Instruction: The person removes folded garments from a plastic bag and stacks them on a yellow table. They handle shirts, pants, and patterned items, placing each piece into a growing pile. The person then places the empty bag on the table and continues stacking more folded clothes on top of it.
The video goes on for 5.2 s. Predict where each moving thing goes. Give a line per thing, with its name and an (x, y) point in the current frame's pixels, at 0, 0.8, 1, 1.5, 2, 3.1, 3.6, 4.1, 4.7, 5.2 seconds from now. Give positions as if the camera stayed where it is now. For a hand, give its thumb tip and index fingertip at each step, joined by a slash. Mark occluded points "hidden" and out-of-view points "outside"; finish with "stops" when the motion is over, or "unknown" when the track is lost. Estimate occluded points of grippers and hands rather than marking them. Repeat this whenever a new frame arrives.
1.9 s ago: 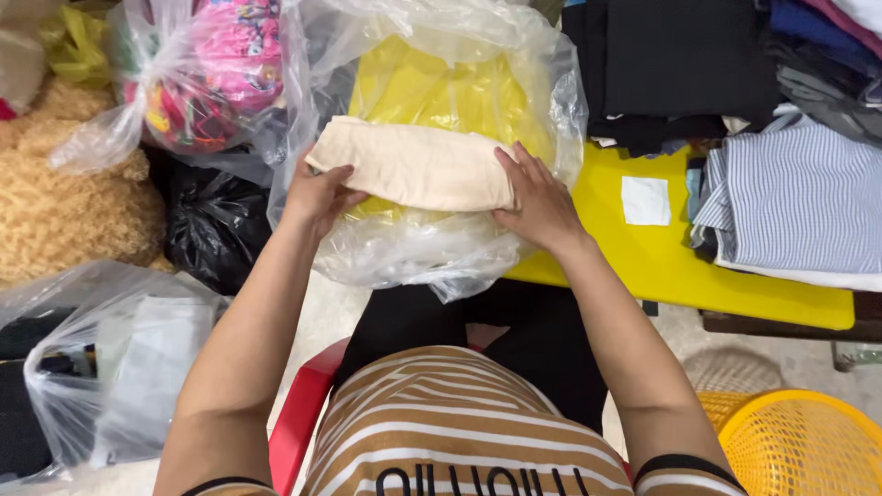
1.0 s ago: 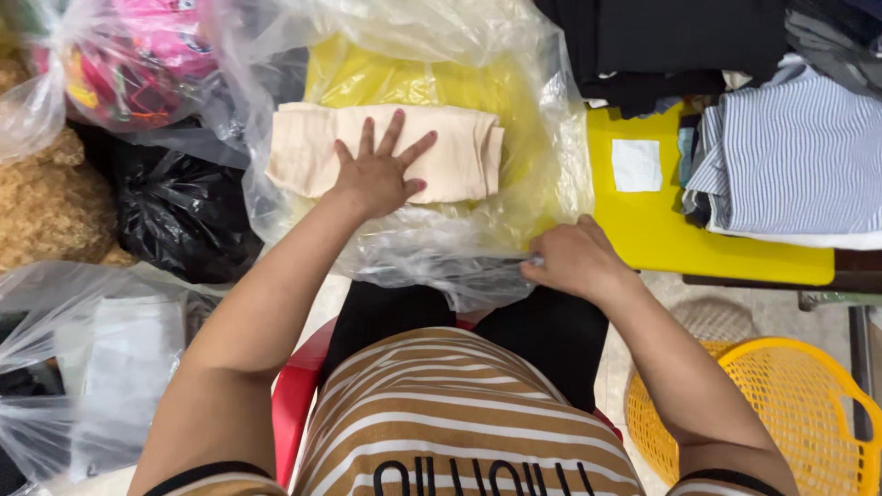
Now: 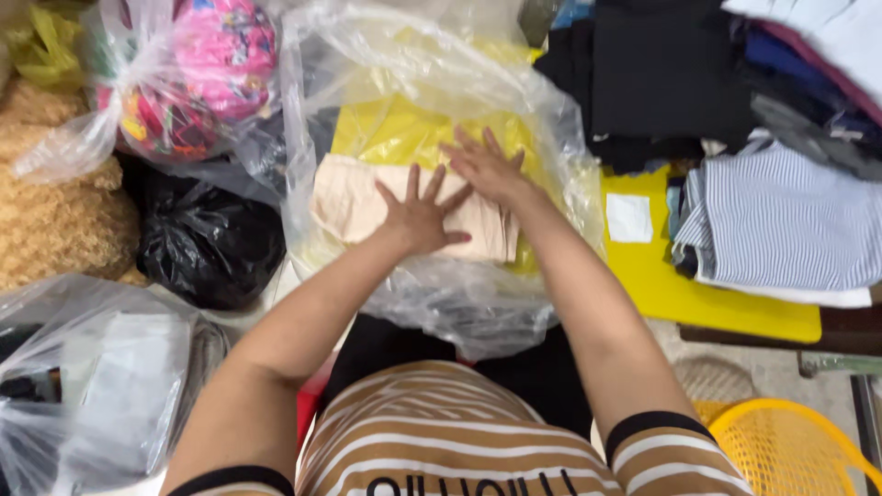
large clear plastic bag: (441, 168) (443, 169) (450, 165) (447, 134) (455, 143) (460, 147) stops
stack of white, maroon and navy clothes: (820, 48) (820, 48) (820, 48) (820, 48) (820, 48) (820, 48) outside outside outside (624, 93)
left hand: (471, 238)/(468, 183) (482, 263)/(477, 214) (475, 262)/(474, 213) (486, 251)/(488, 200) (417, 56)/outside (412, 84)/(423, 53) (677, 96)/(688, 109) (802, 26)/outside (866, 27)/(868, 58) (614, 73)/(649, 72)
right hand: (455, 166)/(446, 145) (356, 141)/(356, 104) (351, 109)/(362, 79) (449, 50)/(456, 10) (504, 86)/(533, 14) (738, 97)/(837, 0) outside outside outside (580, 184)/(650, 63)

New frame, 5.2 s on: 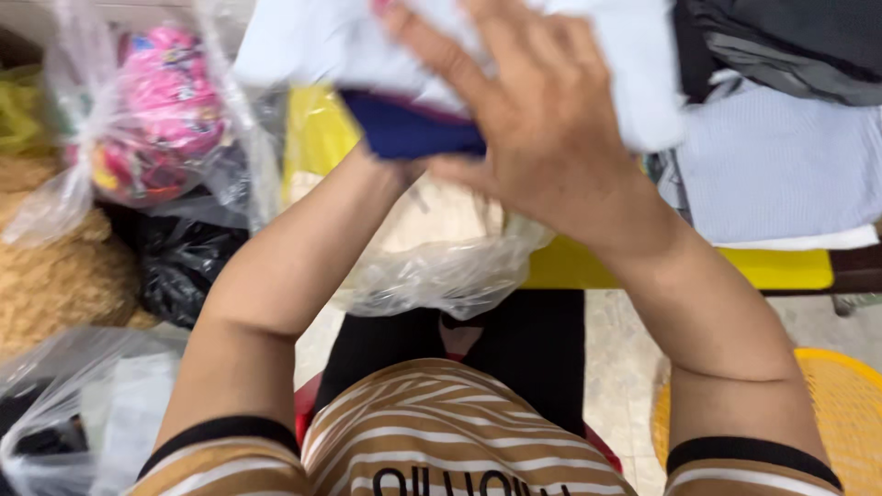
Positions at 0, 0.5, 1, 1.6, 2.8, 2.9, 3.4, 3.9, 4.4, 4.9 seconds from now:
stack of white, maroon and navy clothes: (448, 62) (312, 155) (359, 157) (384, 140) (370, 97) (368, 95) (369, 84) stops
folded charcoal garment: (799, 34) (799, 34) (799, 34) (799, 34) (799, 34) (799, 34) (799, 34) (799, 34) (799, 34) outside
left hand: (481, 43)/(521, 34) (276, 146)/(326, 125) (234, 127)/(290, 115) (314, 142)/(289, 123) (402, 283)/(409, 233) (400, 285)/(408, 234) (407, 232)/(395, 206) (441, 219)/(434, 175) stops
right hand: (429, 164)/(428, 27) (453, 127)/(426, 123) (462, 148)/(444, 151) (444, 147)/(475, 101) (377, 135)/(353, 81) (375, 130)/(350, 76) (400, 195)/(383, 151) (621, 86)/(677, 27) (663, 52)/outside outside

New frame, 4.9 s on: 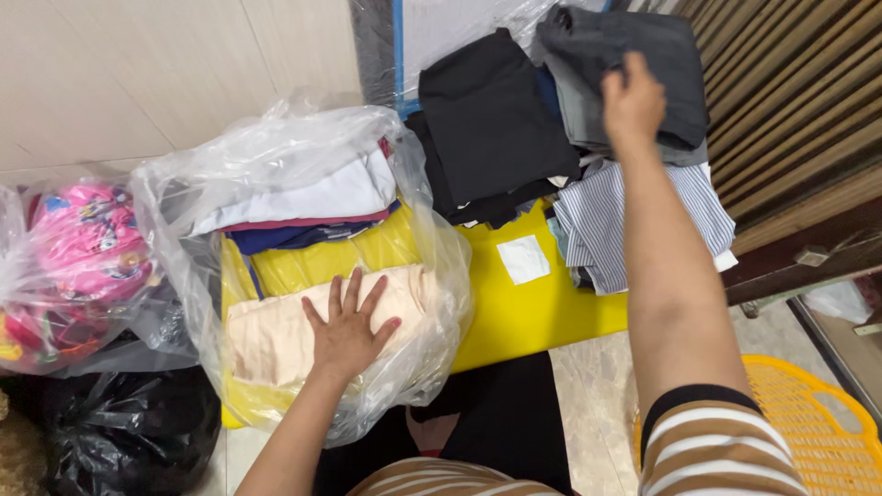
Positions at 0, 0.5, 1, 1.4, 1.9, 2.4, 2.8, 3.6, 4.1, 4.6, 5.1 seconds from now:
folded cream garment: (328, 324) (328, 324) (328, 324) (328, 324) (328, 324) (328, 324) (331, 334) (307, 259) (310, 247) (340, 314) (335, 325)
folded charcoal garment: (627, 72) (635, 67) (306, 257) (329, 282) (330, 291) (343, 275) (347, 265) (284, 295) stops
left hand: (397, 322)/(380, 279) (401, 310)/(381, 271) (218, 329)/(221, 297) (245, 286)/(233, 266) (224, 297)/(199, 281) (243, 281)/(232, 254) (246, 273)/(234, 249) (187, 356)/(238, 319) (204, 319)/(153, 274) (251, 337)/(218, 306) (302, 375)/(309, 317)
right hand: (610, 77)/(625, 60) outside (412, 260)/(400, 222) (412, 333)/(426, 279) (433, 308)/(421, 276) (392, 354)/(405, 288) (379, 358)/(348, 331) (360, 232)/(329, 220) (389, 265)/(356, 254) (398, 322)/(386, 295) (436, 349)/(436, 345)

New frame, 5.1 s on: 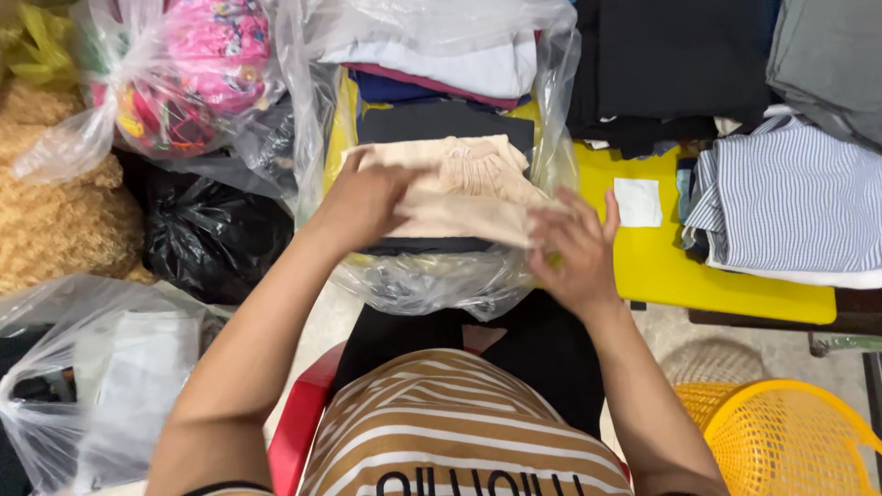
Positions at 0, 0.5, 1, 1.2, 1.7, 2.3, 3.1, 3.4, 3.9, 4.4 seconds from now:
folded cream garment: (448, 189) (454, 225) (444, 194) (434, 179) (438, 181) (444, 80) (450, 31) (443, 32) (447, 16) (447, 16)
left hand: (403, 224)/(428, 172) (409, 315)/(428, 296) (384, 228)/(385, 207) (364, 146)/(354, 123) (374, 204)/(343, 189) (361, 69)/(363, 56) (443, 19)/(432, 16) (453, 26)/outside (473, 123)/(459, 62) (482, 167)/(485, 116)
right hand: (536, 247)/(539, 242) (528, 310)/(534, 276) (543, 219)/(547, 185) (507, 161)/(527, 133) (493, 179)/(504, 153) (498, 53)/(499, 32) (506, 0)/outside (471, 29)/outside (700, 69)/(743, 8) (759, 102)/(820, 16)

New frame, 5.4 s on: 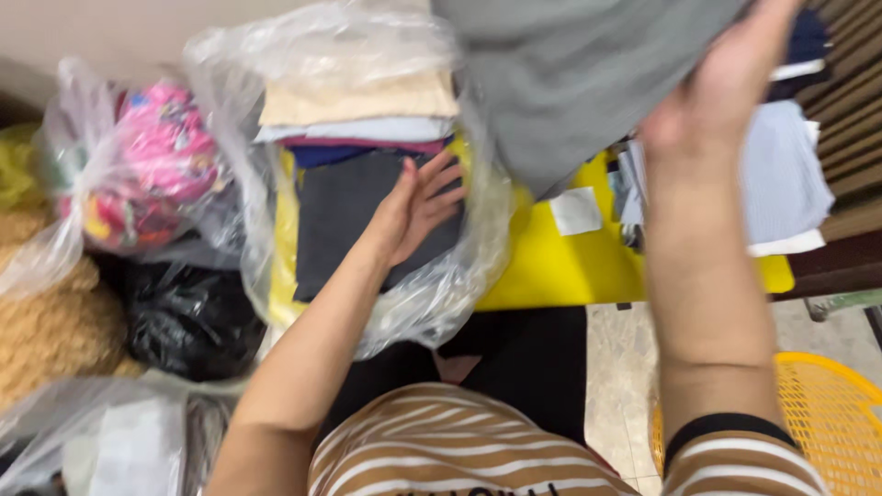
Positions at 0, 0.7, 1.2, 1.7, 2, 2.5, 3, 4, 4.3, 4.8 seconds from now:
large clear plastic bag: (361, 176) (361, 176) (361, 176) (361, 176) (361, 176) (361, 176) (386, 231) (393, 232) (392, 234) (355, 215)
folded gray garment: (586, 76) (356, 224) (395, 197) (365, 224) (363, 234) (369, 227) (376, 223) (347, 228) stops
left hand: (404, 167)/(448, 164) (301, 205)/(306, 199) (334, 190)/(329, 157) (262, 213)/(301, 212) (327, 242)/(284, 200) (319, 239)/(285, 201) (342, 247)/(285, 198) (376, 370)/(365, 329) (364, 355)/(363, 345) (379, 274)/(359, 220)
right hand: outside (427, 238)/(434, 220) (455, 214)/(476, 176) (316, 292)/(304, 237) (361, 222)/(331, 189) (441, 234)/(468, 180) (497, 336)/(497, 328) (379, 302)/(354, 249) (382, 304)/(352, 252) (391, 246)/(379, 204)

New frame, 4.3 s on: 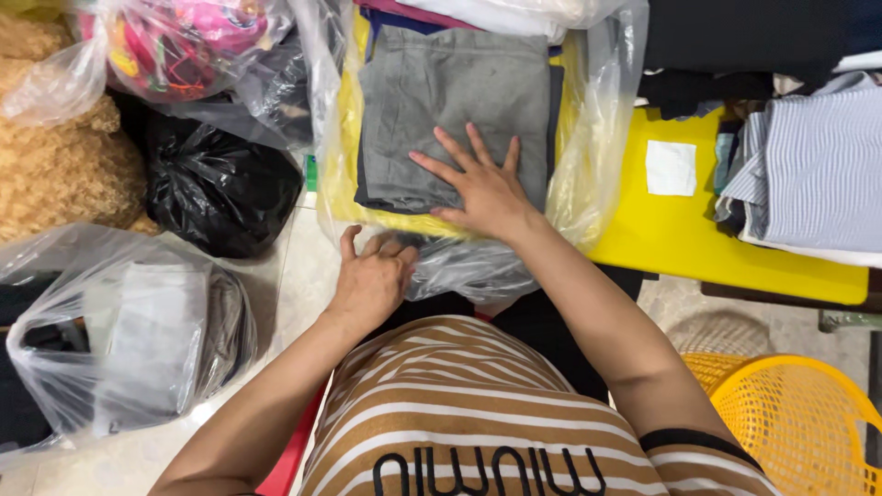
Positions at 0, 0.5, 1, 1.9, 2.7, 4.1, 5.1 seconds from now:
large clear plastic bag: (471, 145) (445, 109) stops
folded black clothes with white print: (741, 34) (741, 34) outside (714, 16) (427, 124) (405, 125) (423, 118)
left hand: (409, 270)/(409, 260) (452, 187)/(445, 119) (479, 186)/(480, 132) (449, 65)/(520, 116) (346, 90)/(311, 64) (352, 207)/(388, 180) (330, 66)/(335, 72)
right hand: (435, 222)/(416, 157) (475, 157)/(475, 104) (750, 64)/(805, 65) outside (509, 185)/(531, 123) (484, 163)/(482, 118) (488, 90)/(496, 55)

